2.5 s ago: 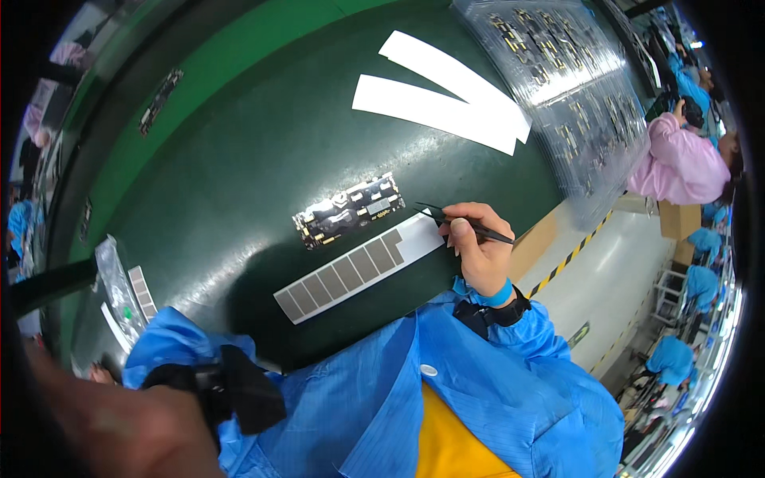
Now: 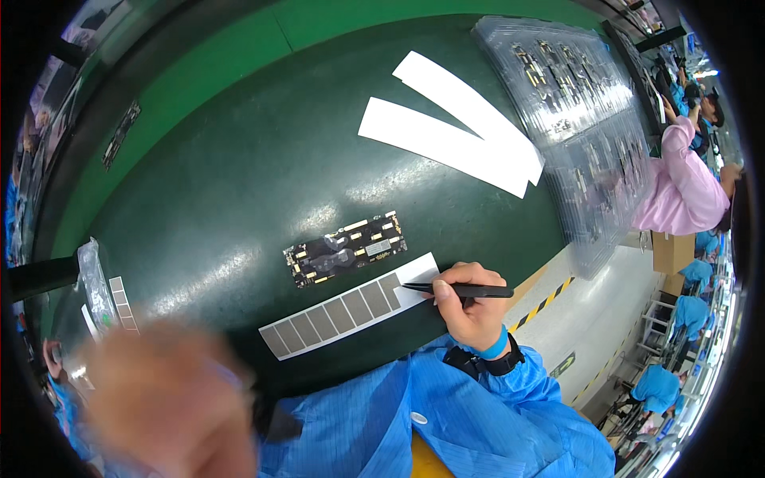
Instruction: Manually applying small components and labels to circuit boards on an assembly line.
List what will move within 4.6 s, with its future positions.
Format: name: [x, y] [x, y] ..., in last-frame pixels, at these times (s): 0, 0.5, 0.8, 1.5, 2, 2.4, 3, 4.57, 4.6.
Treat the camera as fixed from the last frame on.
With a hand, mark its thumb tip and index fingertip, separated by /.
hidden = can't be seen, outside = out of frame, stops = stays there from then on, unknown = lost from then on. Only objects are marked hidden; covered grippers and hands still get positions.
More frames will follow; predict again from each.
black tweezers: [460, 290] [457, 289] [462, 287] [477, 265] [460, 238] [463, 239] [460, 239] [466, 225] [466, 225]
black circuit board: [345, 249] [345, 249] [345, 249] [345, 249] [356, 239] stops
left hand: outside [368, 320]/[391, 295] [368, 321]/[389, 297] [367, 319]/[385, 296] [356, 265]/[379, 245] [357, 268]/[385, 244] [359, 267]/[388, 240] [358, 273]/[377, 250] [357, 264]/[375, 242]
right hand: [435, 284]/[437, 284] [428, 284]/[430, 280] [433, 283]/[434, 279] [449, 264]/[446, 258] [432, 232]/[430, 230] [432, 235]/[430, 233] [429, 234]/[428, 230] [442, 218]/[439, 220] [439, 217]/[436, 219]

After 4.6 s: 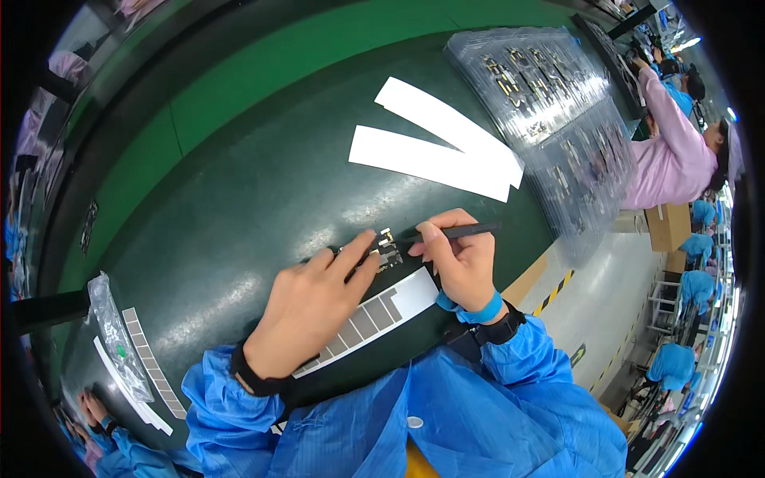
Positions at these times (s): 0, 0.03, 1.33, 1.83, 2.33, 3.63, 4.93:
black tweezers: [451, 233] [451, 233] [476, 225] [499, 241] [485, 267] [534, 96] [435, 284]
black circuit board: [353, 259] [352, 260] [338, 270] [277, 245] [186, 83] [145, 128] [145, 128]
black circuit board: hidden hidden hidden hidden hidden [487, 99] [344, 262]
left hand: [356, 290]/[371, 267] [354, 282]/[368, 260] [348, 283]/[371, 246] [284, 237]/[290, 197] [197, 150]/[193, 113] [343, 332]/[380, 306] [358, 329]/[378, 295]
right hand: [428, 229]/[425, 231] [425, 228]/[423, 230] [465, 211]/[460, 219] [500, 227]/[490, 232] [474, 257]/[470, 262] [505, 116]/[512, 107] [411, 279]/[415, 281]

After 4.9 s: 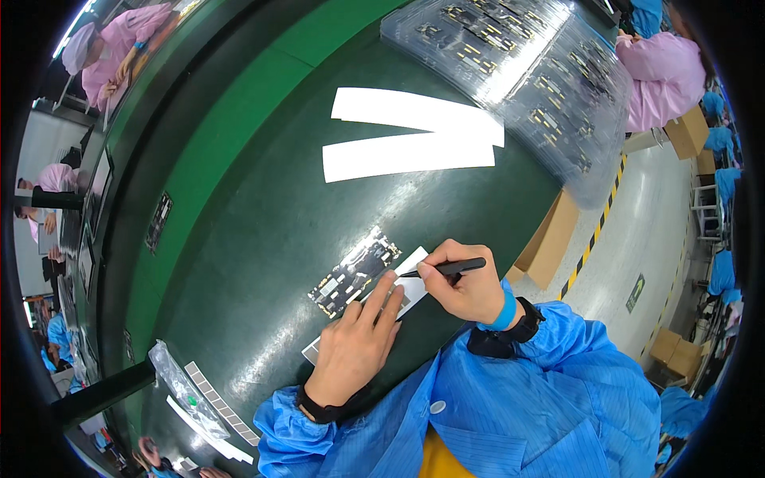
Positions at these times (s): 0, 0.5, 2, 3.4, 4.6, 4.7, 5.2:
black tweezers: [445, 269] [454, 265] hidden [446, 208] [466, 271] [461, 262] [451, 263]
left hand: [390, 327]/[398, 292] [395, 322]/[402, 287] [370, 289]/[379, 258] [369, 278]/[370, 237] [392, 333]/[403, 299] [390, 332]/[400, 296] [399, 329]/[402, 290]

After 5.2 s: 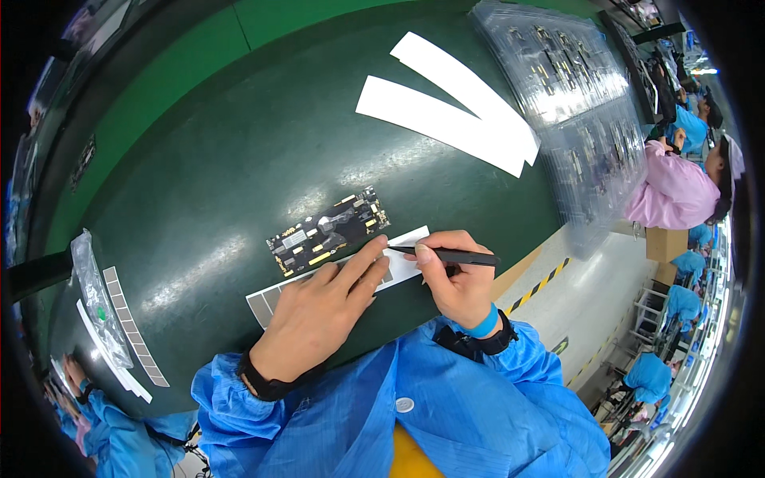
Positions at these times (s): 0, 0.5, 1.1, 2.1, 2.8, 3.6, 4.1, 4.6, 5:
black tweezers: [445, 255] [446, 205] [440, 213] [472, 211] [494, 224] [471, 238] [617, 121] [566, 57] [374, 182]
black circuit board: [327, 231] [329, 227] [327, 228] [330, 222] [267, 102] [154, 75] stops
black circuit board: hidden hidden hidden hidden hidden hidden [600, 69] [548, 52] [354, 213]
left hand: [358, 304]/[380, 263] [346, 271]/[358, 236] [330, 264]/[350, 232] [331, 259]/[366, 222] [251, 131]/[251, 86] [327, 312]/[336, 276] [325, 298]/[336, 266] [328, 296]/[338, 267] [341, 291]/[351, 267]
right hand: [417, 250]/[419, 244] [421, 205]/[422, 200] [408, 212]/[410, 209] [454, 200]/[451, 206] [484, 214]/[481, 216] [461, 235]/[455, 240] [614, 124]/[606, 120] [546, 61]/[558, 60] [379, 207]/[381, 184]

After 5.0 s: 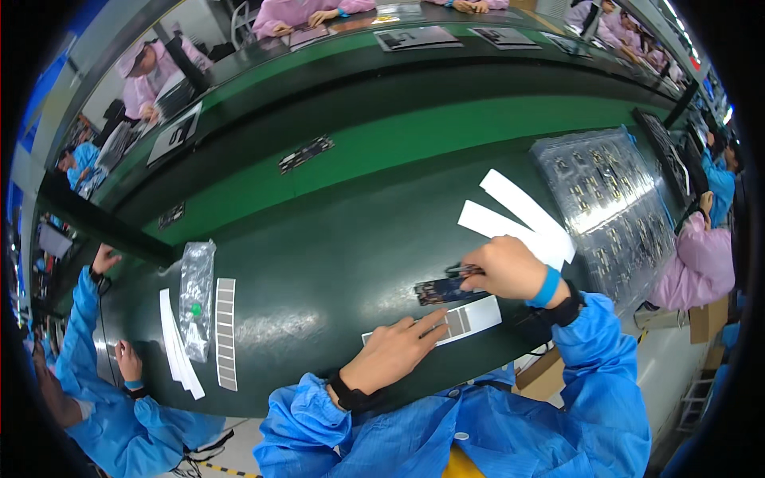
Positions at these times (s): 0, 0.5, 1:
black tweezers: [466, 270] [512, 294] [509, 340]
black circuit board: [452, 288] [432, 290] [432, 290]
left hand: [429, 345]/[440, 328] [421, 345]/[436, 329] [431, 358]/[460, 339]
right hand: [468, 287]/[471, 272] [511, 278]/[493, 287] [495, 328]/[503, 334]

